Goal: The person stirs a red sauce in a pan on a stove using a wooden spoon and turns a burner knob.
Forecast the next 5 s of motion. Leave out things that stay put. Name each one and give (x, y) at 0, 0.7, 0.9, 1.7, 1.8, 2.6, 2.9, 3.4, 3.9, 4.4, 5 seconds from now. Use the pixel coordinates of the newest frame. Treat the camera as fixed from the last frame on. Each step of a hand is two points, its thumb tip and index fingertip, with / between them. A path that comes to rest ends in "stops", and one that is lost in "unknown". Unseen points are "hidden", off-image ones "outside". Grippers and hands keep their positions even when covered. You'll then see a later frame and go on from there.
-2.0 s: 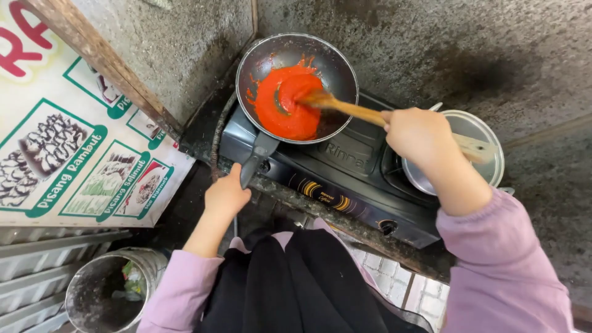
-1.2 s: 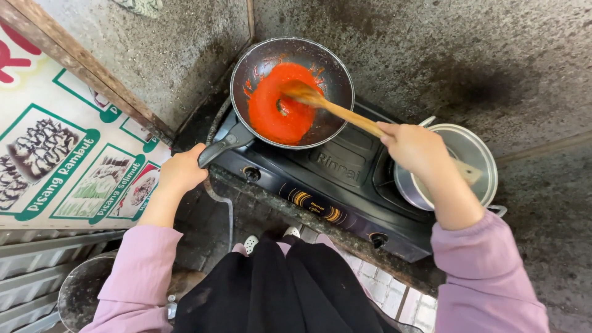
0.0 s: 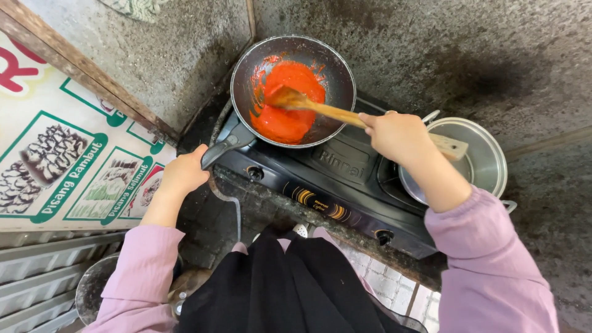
dark frying pan: (292, 92) (281, 81) (280, 79) (276, 79) (275, 79) (282, 81) (279, 80) stops
long wooden spoon: (357, 119) (381, 120) (353, 112) (373, 53) (385, 50) (405, 41) (388, 56) (382, 72) (351, 85) (331, 89) (360, 83)
left hand: (207, 172)/(205, 149) (209, 174)/(206, 152) (211, 173)/(207, 150) (209, 178)/(209, 163) (208, 179)/(208, 165) (218, 185)/(217, 167) (218, 183)/(215, 167) (217, 182)/(214, 166) (217, 182)/(214, 167) (214, 181)/(210, 167) (220, 179)/(214, 161)
right hand: (367, 131)/(361, 118) (389, 124)/(387, 124) (357, 115)/(354, 111) (383, 46)/(371, 48) (401, 43)/(398, 45) (419, 35)/(406, 40) (395, 56)/(381, 57) (388, 69)/(376, 70) (357, 83)/(349, 88) (336, 88)/(331, 94) (361, 83)/(365, 82)

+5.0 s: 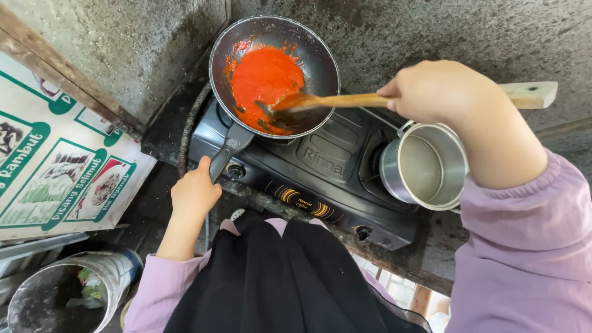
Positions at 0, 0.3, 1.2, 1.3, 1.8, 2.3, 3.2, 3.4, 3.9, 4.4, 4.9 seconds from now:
long wooden spoon: (383, 100) (338, 110) (345, 121) (352, 131) (371, 124) (376, 122) (366, 114) (351, 123) (344, 140) stops
left hand: (216, 185)/(207, 165) (217, 185)/(208, 166) (233, 172)/(240, 183) (233, 171)/(238, 182) (235, 172)/(238, 181) (226, 174)/(234, 185) (164, 186)/(182, 180) (207, 195)/(214, 195) (229, 177)/(236, 187) (230, 176)/(237, 179) (230, 176)/(237, 179)
right hand: (388, 102)/(386, 98) (346, 117)/(339, 108) (360, 130)/(353, 119) (370, 139)/(363, 129) (392, 135)/(386, 123) (397, 133)/(391, 120) (394, 141)/(389, 127) (384, 174)/(377, 159) (374, 203)/(370, 186) stops

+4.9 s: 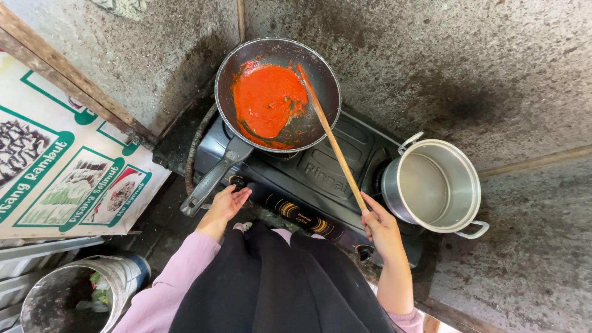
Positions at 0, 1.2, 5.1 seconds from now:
long wooden spoon: (338, 152) (348, 142) (334, 56)
left hand: (235, 184)/(242, 187) (219, 182)/(206, 169) (226, 181)/(213, 167)
right hand: (365, 211)/(363, 195) (379, 161)/(373, 146) (357, 46)/(351, 52)

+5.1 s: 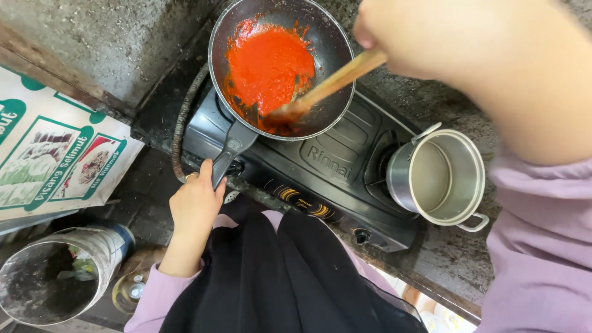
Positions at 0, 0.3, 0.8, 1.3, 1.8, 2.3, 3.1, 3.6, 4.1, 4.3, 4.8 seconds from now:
dark frying pan: (281, 68) (281, 66) (281, 67) (279, 63) (279, 63) (284, 66) (288, 72) (295, 75) (296, 71) stops
long wooden spoon: (370, 60) (403, 63) (387, 101) (349, 114) (353, 128) (364, 154) (359, 152) (384, 158) (384, 146) (352, 147) (397, 169)
left hand: (223, 180)/(208, 164) (224, 178)/(208, 164) (223, 176)/(207, 164) (223, 175)/(208, 159) (217, 177)/(203, 157) (215, 178)/(205, 155) (216, 178)/(208, 155) (214, 177)/(209, 153) (213, 173)/(208, 147) stops
right hand: (402, 52)/(393, 58) (435, 59)/(402, 61) (404, 105)/(378, 100) (376, 132)/(354, 117) (366, 144)/(358, 131) (377, 163)/(366, 149) (371, 162)/(359, 147) (390, 165)/(378, 148) (387, 158)/(380, 141) (368, 162)/(359, 143) (400, 171)/(386, 160)

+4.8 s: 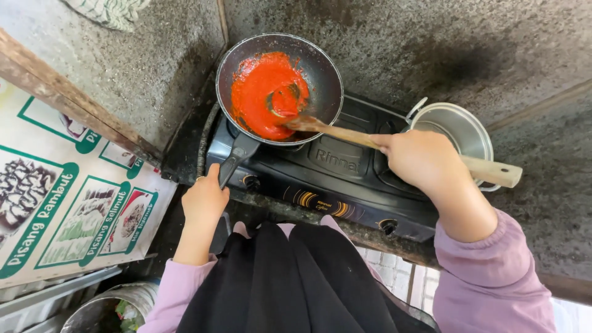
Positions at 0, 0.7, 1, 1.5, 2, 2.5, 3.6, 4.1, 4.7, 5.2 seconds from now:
long wooden spoon: (381, 143) (390, 117) (381, 102) (363, 90) (362, 64) (354, 45) (321, 103) (318, 109) (320, 122) (325, 121)
right hand: (383, 143)/(371, 139) (394, 116)/(385, 114) (385, 107)/(379, 102) (369, 93)/(363, 88) (374, 72)/(358, 62) (361, 48)/(346, 40) (338, 120)/(337, 107) (330, 130)/(330, 114) (327, 135)/(328, 120) (333, 134)/(333, 119)

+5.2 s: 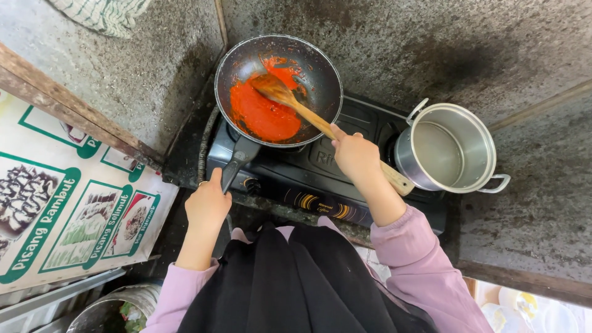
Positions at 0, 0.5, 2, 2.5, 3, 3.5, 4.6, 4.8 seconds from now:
dark frying pan: (278, 92) (276, 94) (278, 98) (279, 100) (282, 103) (287, 111) (288, 107) (287, 106)
long wooden spoon: (326, 129) (323, 132) (329, 110) (337, 114) (352, 107) (355, 102) (359, 105) (378, 93)
left hand: (226, 194)/(219, 175) (194, 179)/(193, 159) (188, 175)/(188, 151) (188, 176)/(187, 152) (188, 178)/(188, 155) (194, 185)/(193, 161) (191, 181)/(191, 155) (194, 183)/(193, 156)
right hand: (333, 142)/(333, 126) (332, 144)/(331, 130) (348, 118)/(339, 105) (353, 121)/(343, 109) (365, 111)/(354, 100) (374, 103)/(358, 96) (381, 105)/(365, 99) (394, 97)/(378, 89)

